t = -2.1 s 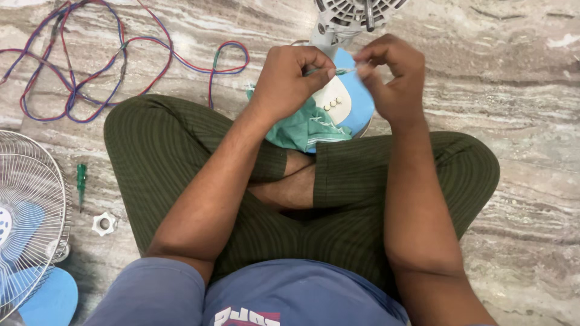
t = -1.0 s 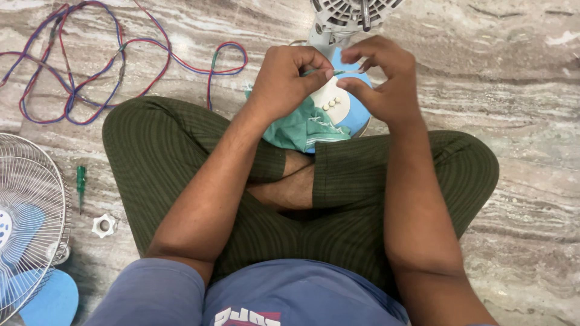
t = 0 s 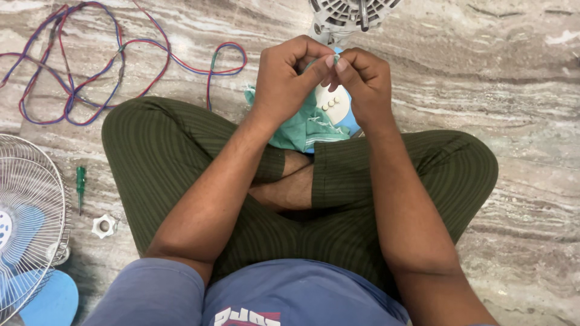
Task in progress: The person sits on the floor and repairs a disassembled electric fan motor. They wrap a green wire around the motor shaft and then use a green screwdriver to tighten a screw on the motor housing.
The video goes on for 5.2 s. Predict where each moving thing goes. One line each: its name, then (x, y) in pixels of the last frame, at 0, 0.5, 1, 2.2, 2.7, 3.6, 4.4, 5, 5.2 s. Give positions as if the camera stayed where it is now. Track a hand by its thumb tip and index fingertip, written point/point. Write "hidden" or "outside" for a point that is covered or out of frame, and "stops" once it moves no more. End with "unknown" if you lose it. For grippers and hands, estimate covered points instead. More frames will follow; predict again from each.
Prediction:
left hand: (332, 60)/(331, 58) (331, 65)/(333, 71) (328, 64)/(327, 76) (342, 78)/(343, 78) (337, 70)/(333, 68) (335, 69)/(328, 65) (318, 45)/(309, 44) (328, 27)/(318, 32) (325, 23)/(314, 32)
right hand: (341, 61)/(331, 72) (335, 66)/(335, 57) (341, 73)/(331, 60) (348, 65)/(349, 67) (345, 63)/(348, 63) (342, 56)/(347, 68) (327, 64)/(320, 64) (318, 68)/(320, 47) (318, 65)/(324, 44)

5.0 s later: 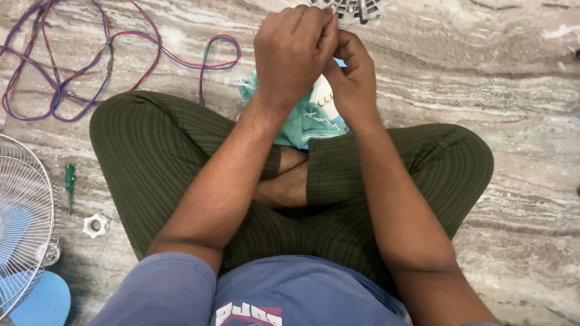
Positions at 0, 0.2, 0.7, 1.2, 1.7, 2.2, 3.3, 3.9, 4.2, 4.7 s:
green cloth with white stripes: (299, 116) (300, 114) (304, 114) (310, 119) (308, 120) (308, 121) (315, 119) stops
left hand: (335, 16)/(325, 21) (331, 12)/(320, 21) (341, 19)/(334, 15) (341, 50)/(347, 32) (337, 49)/(343, 17) (334, 51)/(338, 15) (333, 55)/(342, 42) (335, 56)/(345, 42) (334, 58)/(346, 42) (331, 56)/(342, 44)
right hand: (321, 59)/(324, 38) (322, 56)/(329, 35) (323, 52)/(331, 40) (340, 48)/(348, 16) (337, 53)/(344, 14) (333, 51)/(342, 15) (341, 49)/(346, 19) (342, 57)/(346, 16) (342, 51)/(346, 20) (340, 55)/(345, 22)

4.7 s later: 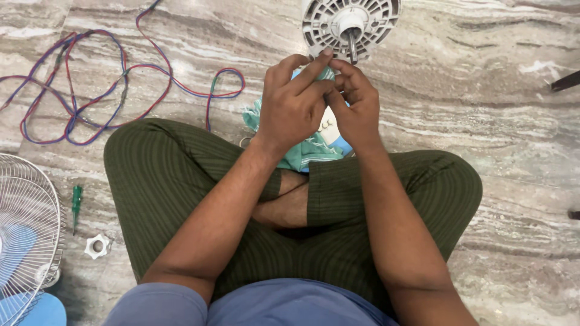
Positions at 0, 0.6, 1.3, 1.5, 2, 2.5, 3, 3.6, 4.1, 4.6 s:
green cloth with white stripes: (304, 147) (302, 146) (297, 140) (294, 137) (294, 143) stops
left hand: (318, 93)/(328, 83) (320, 91)/(324, 78) (308, 93)/(311, 63) (302, 83)/(304, 67) (315, 96)/(309, 88) (312, 94)/(309, 86) (314, 94)/(311, 88) (321, 94)/(321, 80) (328, 86)/(326, 82) (331, 92)/(331, 85)
right hand: (327, 90)/(331, 62) (326, 96)/(324, 80) (331, 91)/(329, 90) (367, 77)/(356, 80) (325, 87)/(329, 96) (348, 75)/(342, 90) (336, 80)/(336, 94) (340, 75)/(330, 101) (335, 79)/(329, 87) (335, 84)/(323, 73)

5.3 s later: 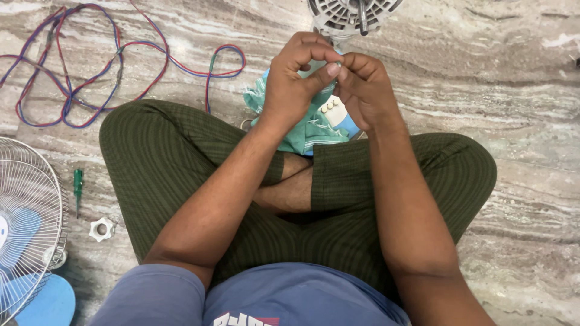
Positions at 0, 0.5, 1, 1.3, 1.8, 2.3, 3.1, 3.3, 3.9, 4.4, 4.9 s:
green cloth with white stripes: (304, 126) (307, 130) (283, 111) (282, 104) (281, 108) (307, 129) (308, 127) (308, 127) (306, 132) (308, 134) (309, 135)
left hand: (336, 69)/(334, 62) (338, 73)/(332, 60) (342, 87)/(357, 60) (348, 81)/(359, 56) (344, 72)/(345, 45) (344, 70)/(344, 42) (348, 69)/(346, 27) (349, 68)/(344, 25) (352, 71)/(342, 33) (366, 79)/(335, 22) (342, 66)/(338, 32)
right hand: (342, 69)/(335, 67) (356, 59)/(351, 61) (366, 48)/(362, 53) (369, 50)/(359, 49) (360, 48)/(356, 40) (348, 58)/(348, 34) (349, 53)/(349, 34) (348, 55)/(350, 33) (346, 57)/(343, 34) (344, 57)/(340, 36) (341, 58)/(339, 34)

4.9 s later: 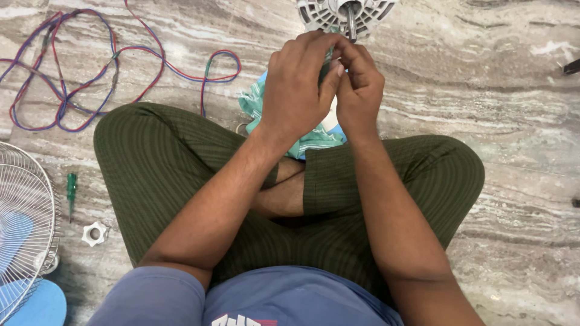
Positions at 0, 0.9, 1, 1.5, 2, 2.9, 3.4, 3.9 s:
green cloth with white stripes: (304, 138) (306, 140) (307, 141) (305, 135) (305, 140) (303, 136) (303, 134) (294, 125)
left hand: (337, 70)/(333, 36) (365, 91)/(333, 35) (360, 88)/(331, 33) (343, 77)/(325, 49) (360, 83)/(333, 49) (333, 77)/(338, 56) (330, 75)/(336, 52) (312, 69)/(316, 54)
right hand: (336, 62)/(334, 39) (340, 62)/(338, 37) (336, 63)/(337, 34) (333, 65)/(335, 29) (343, 68)/(337, 56) (347, 58)/(335, 55) (341, 64)/(335, 67) (320, 73)/(326, 42)

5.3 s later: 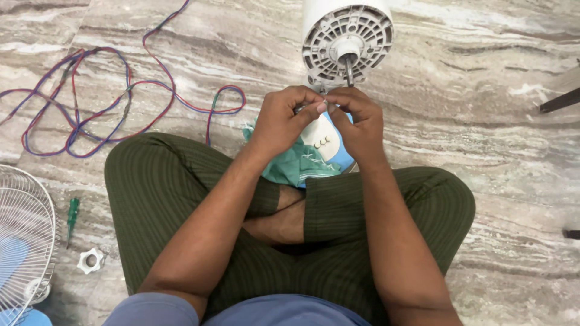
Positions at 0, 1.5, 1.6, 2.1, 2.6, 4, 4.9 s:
green cloth with white stripes: (295, 158) (297, 158) (297, 159) (296, 159) (299, 156) (286, 138) (280, 140)
left hand: (322, 106)/(320, 102) (320, 102)/(318, 96) (320, 98)/(315, 93) (319, 99)/(316, 92) (314, 103)/(300, 97) (346, 132)/(347, 86) (336, 128)/(336, 78)
right hand: (330, 109)/(325, 99) (330, 100)/(329, 99) (326, 101)/(325, 99) (327, 103)/(321, 100) (324, 104)/(314, 94) (353, 84)/(354, 77) (344, 86)/(343, 75)

